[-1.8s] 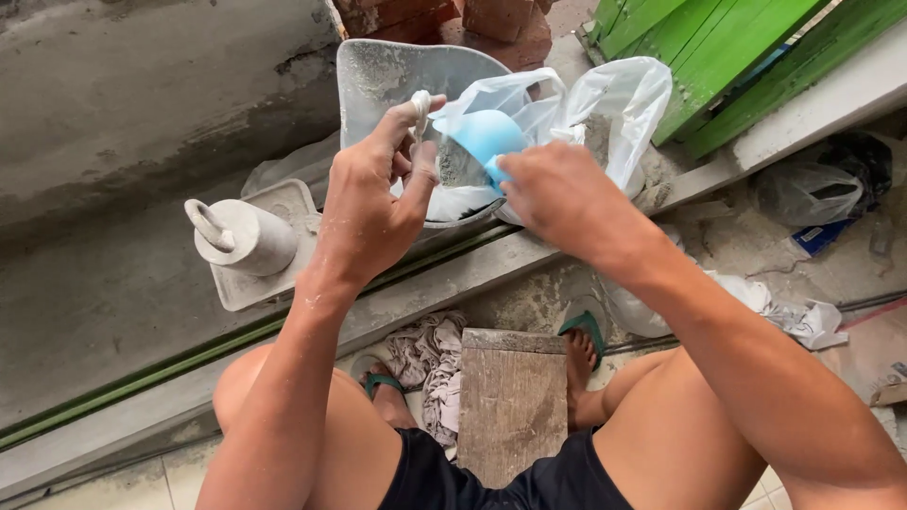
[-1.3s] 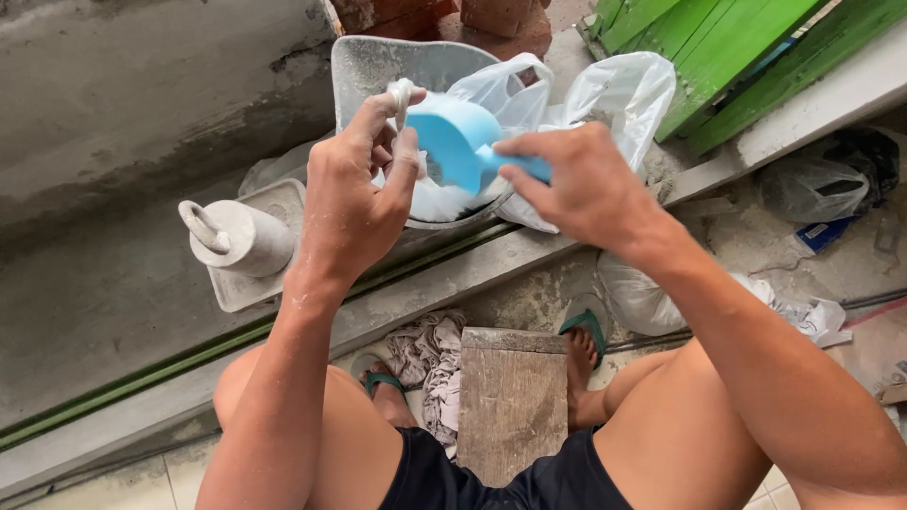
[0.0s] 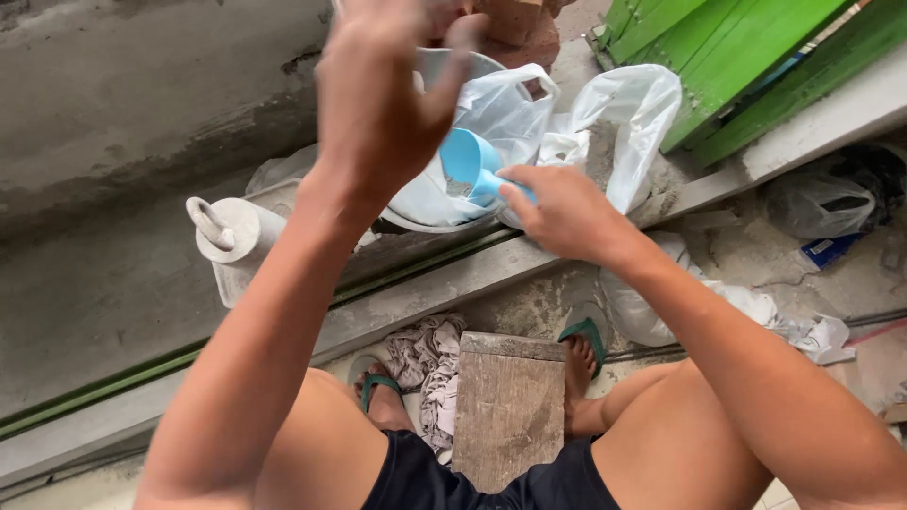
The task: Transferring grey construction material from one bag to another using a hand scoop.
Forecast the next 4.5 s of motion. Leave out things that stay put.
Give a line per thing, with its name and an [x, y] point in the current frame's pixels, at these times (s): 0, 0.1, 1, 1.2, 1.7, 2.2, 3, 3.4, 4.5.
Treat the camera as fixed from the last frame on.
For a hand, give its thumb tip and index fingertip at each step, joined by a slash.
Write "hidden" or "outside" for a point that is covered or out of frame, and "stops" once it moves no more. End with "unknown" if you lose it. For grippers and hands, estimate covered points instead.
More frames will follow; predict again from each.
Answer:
blue plastic hand scoop: [472, 167] [475, 167] [476, 151] [463, 149] [492, 134] [592, 120] [713, 134] [664, 131] [511, 100]
large white plastic bag of cement: [475, 142] [469, 159] [460, 141] [452, 141] [434, 144] [446, 145] stops
small white plastic bag of cement: [609, 142] [609, 142] [609, 142] [609, 142] [609, 142] [609, 142] [605, 151] [613, 150] [549, 161]
left hand: [469, 24]/[460, 28] [522, 61]/[520, 63] [405, 132]/[376, 141] [380, 87]/[383, 119] [356, 75]/[363, 83] [338, 40]/[317, 54] [592, 214]/[572, 151] [588, 216]/[556, 159] [382, 91]/[348, 72]
right hand: [504, 190]/[497, 181] [503, 192]/[504, 177] [522, 160]/[513, 155] [504, 171]/[497, 182] [568, 151]/[553, 147] [715, 147]/[682, 141] [786, 168]/[776, 165] [693, 167]/[697, 145] [611, 150]/[602, 105]

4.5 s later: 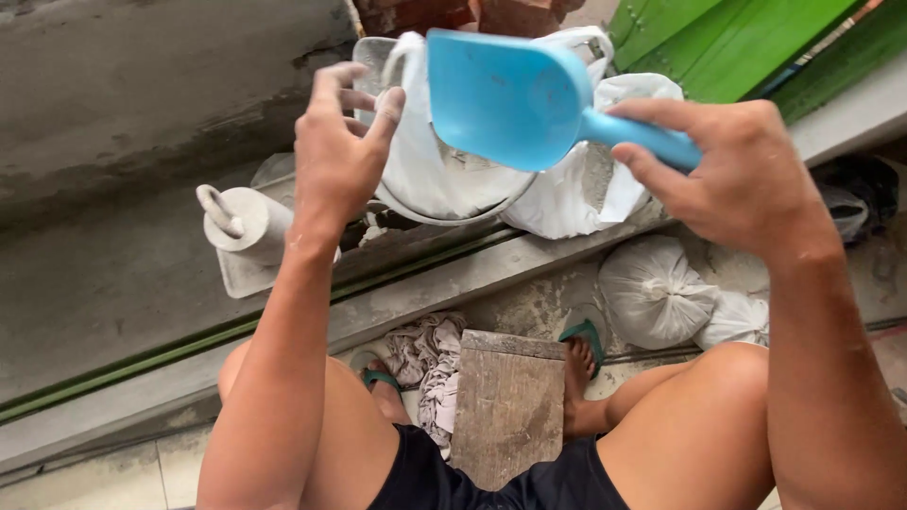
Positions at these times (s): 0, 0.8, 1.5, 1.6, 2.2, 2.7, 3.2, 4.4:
blue plastic hand scoop: [524, 102] [479, 154] [489, 150] [493, 145] [653, 98] [721, 127] [670, 128] [492, 137]
large white plastic bag of cement: [446, 163] [461, 131] [478, 128] [479, 129] [477, 145] [471, 143] [471, 143] [468, 157]
small white plastic bag of cement: [584, 181] [584, 181] [584, 181] [584, 181] [584, 181] [618, 157] [615, 160] [584, 136]
left hand: [400, 91]/[366, 71] [429, 103]/[439, 99] [453, 88]/[459, 87] [451, 79]/[448, 83] [427, 48]/[395, 33] [591, 227]/[595, 160] [583, 213]/[572, 159] [448, 113]/[423, 87]
right hand: [621, 153]/[613, 109] [507, 177]/[498, 172] [529, 171]/[514, 167] [546, 166]/[529, 160] [775, 147]/[744, 137] [778, 171]/[777, 156] [708, 175]/[705, 149] [553, 172]/[540, 137]

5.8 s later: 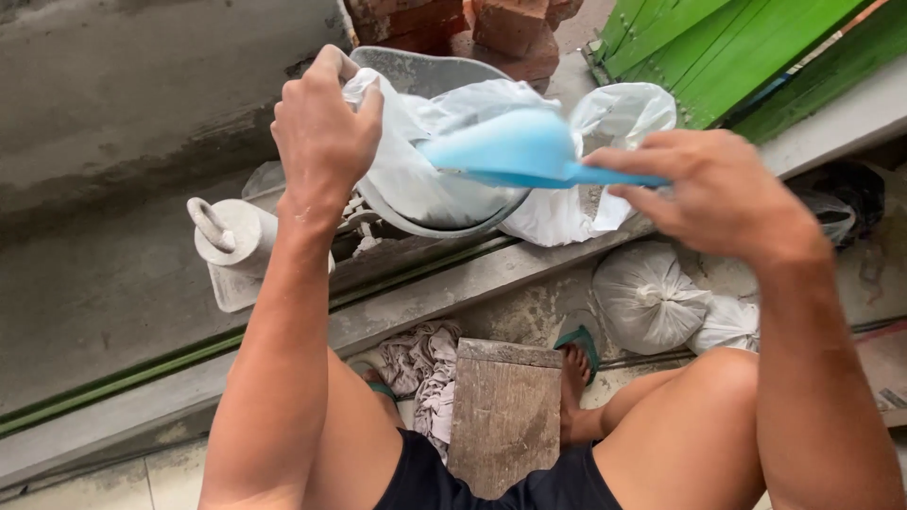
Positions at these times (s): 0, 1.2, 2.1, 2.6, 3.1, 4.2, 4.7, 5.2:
blue plastic hand scoop: [522, 150] [485, 140] [461, 151] [455, 164] [524, 115] [676, 115] [555, 87] [474, 166]
large white plastic bag of cement: [439, 159] [447, 146] [443, 136] [452, 126] [433, 143] [453, 107] [444, 157] [443, 173]
left hand: [372, 81]/[353, 90] [415, 97]/[347, 94] [376, 108]/[370, 137] [405, 95]/[400, 119] [386, 66]/[381, 78] [514, 132]/[509, 126] [383, 84]/[376, 79] [459, 78]/[545, 59]
right hand: [615, 193]/[584, 159] [525, 186]/[524, 156] [491, 205]/[489, 178] [496, 188]/[483, 177] [630, 153]/[606, 137] [713, 177]/[720, 143] [652, 159]/[659, 118] [487, 207]/[486, 175]

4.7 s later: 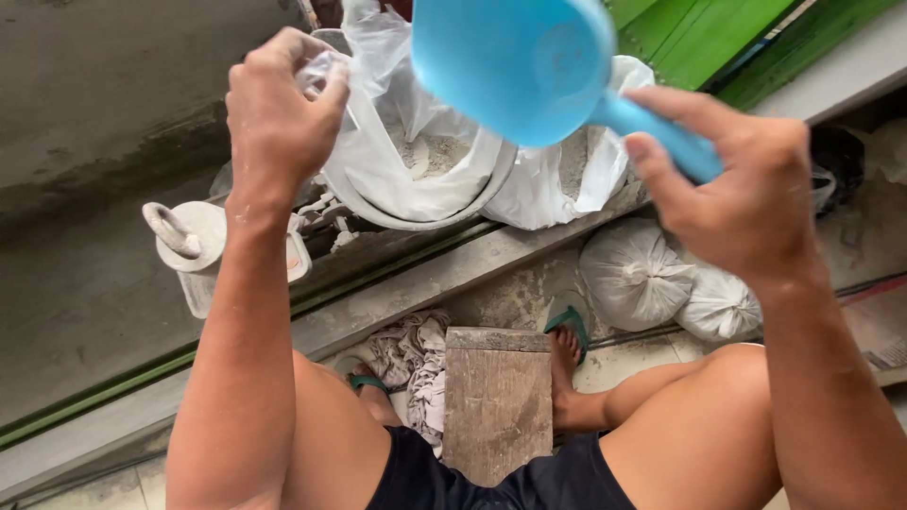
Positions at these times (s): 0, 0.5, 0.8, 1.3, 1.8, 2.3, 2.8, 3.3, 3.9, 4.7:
blue plastic hand scoop: [524, 64] [447, 153] [449, 162] [437, 181] [461, 118] [467, 120] [451, 143] [456, 142] [480, 99] [628, 54]
large white plastic bag of cement: [414, 144] [414, 162] [405, 144] [397, 105] [417, 140] [406, 143] [398, 139] [410, 134] [392, 132] [422, 139]
left hand: [343, 68]/[334, 64] [424, 59]/[515, 34] [426, 95]/[431, 72] [496, 35]/[500, 40] [383, 162]/[367, 159] [330, 82]/[334, 105] [357, 48]/[366, 65] [382, 51]/[380, 78] [309, 63]/[318, 61] [475, 62]/[473, 29]
right hand: [630, 138]/[636, 93] [463, 195]/[461, 161] [436, 178]/[430, 151] [418, 191]/[413, 164] [462, 153]/[445, 118] [485, 118]/[481, 99] [463, 143]/[456, 121] [479, 122]/[474, 113] [547, 77]/[529, 64] [754, 66]/[709, 52]

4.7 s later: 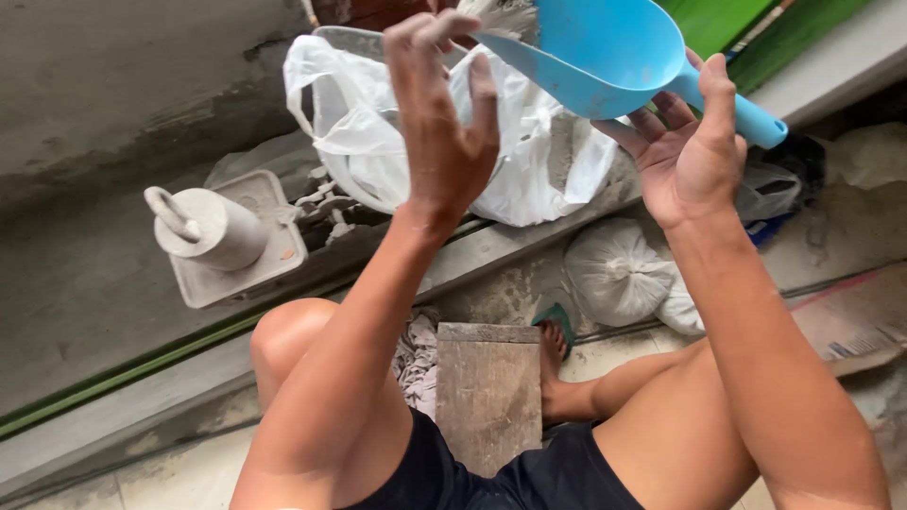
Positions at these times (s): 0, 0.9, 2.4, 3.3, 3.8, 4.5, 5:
blue plastic hand scoop: [609, 57] [612, 140] [721, 49] [442, 125] [431, 133] [417, 146] [433, 125]
large white plastic bag of cement: [390, 120] [390, 120] [390, 120] [405, 138] [395, 129] [391, 143] [401, 139]
small white plastic bag of cement: [550, 159] [570, 147] [554, 136] stops
left hand: [476, 57]/[475, 26] [560, 185]/[534, 140] [476, 76]/[481, 70] [367, 68]/[369, 93] [359, 27]/[362, 64] [354, 114]/[320, 146] [348, 52]/[340, 47]
right hand: [717, 66]/[679, 58] [633, 138]/[651, 111] [821, 45]/[781, 37] [467, 174]/[437, 151] [445, 173]/[415, 146] [437, 148]/[431, 145] [484, 114]/[484, 114]

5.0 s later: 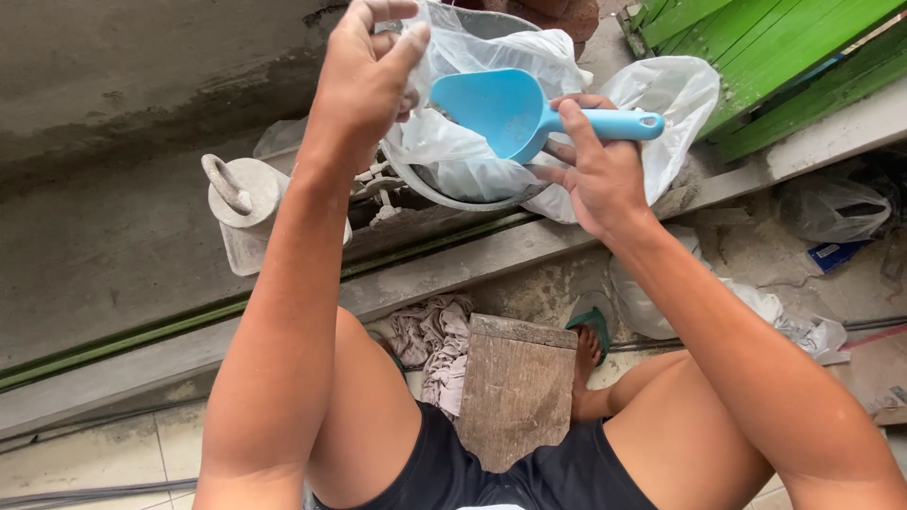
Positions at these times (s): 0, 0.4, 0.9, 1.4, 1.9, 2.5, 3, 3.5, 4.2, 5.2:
blue plastic hand scoop: [505, 112] [535, 86] [640, 37] [841, 67] [741, 128] [674, 145] [734, 93] [760, 6] [520, 127] [531, 102]
large white plastic bag of cement: [468, 125] [464, 114] [483, 107] [483, 107] [483, 107] [483, 107] [483, 107] [483, 107] [468, 96] [470, 111]
small white plastic bag of cement: [652, 135] [652, 135] [652, 135] [652, 135] [639, 148] [633, 139] [654, 159] [631, 163] stops
left hand: [427, 25]/[418, 19] outside outside [683, 153]/[699, 100] [619, 224]/[632, 174] [600, 213]/[597, 230] [635, 187]/[634, 169] [408, 22]/[308, 3] [493, 125]/[425, 176] [450, 91]/[447, 143]
right hand: [563, 105]/[562, 104] [635, 80]/[614, 84] [789, 44]/[742, 51] outside [797, 122]/[798, 125] [680, 147]/[683, 112] [797, 64]/[813, 30] outside [529, 159]/[515, 137] [575, 90]/[575, 84]

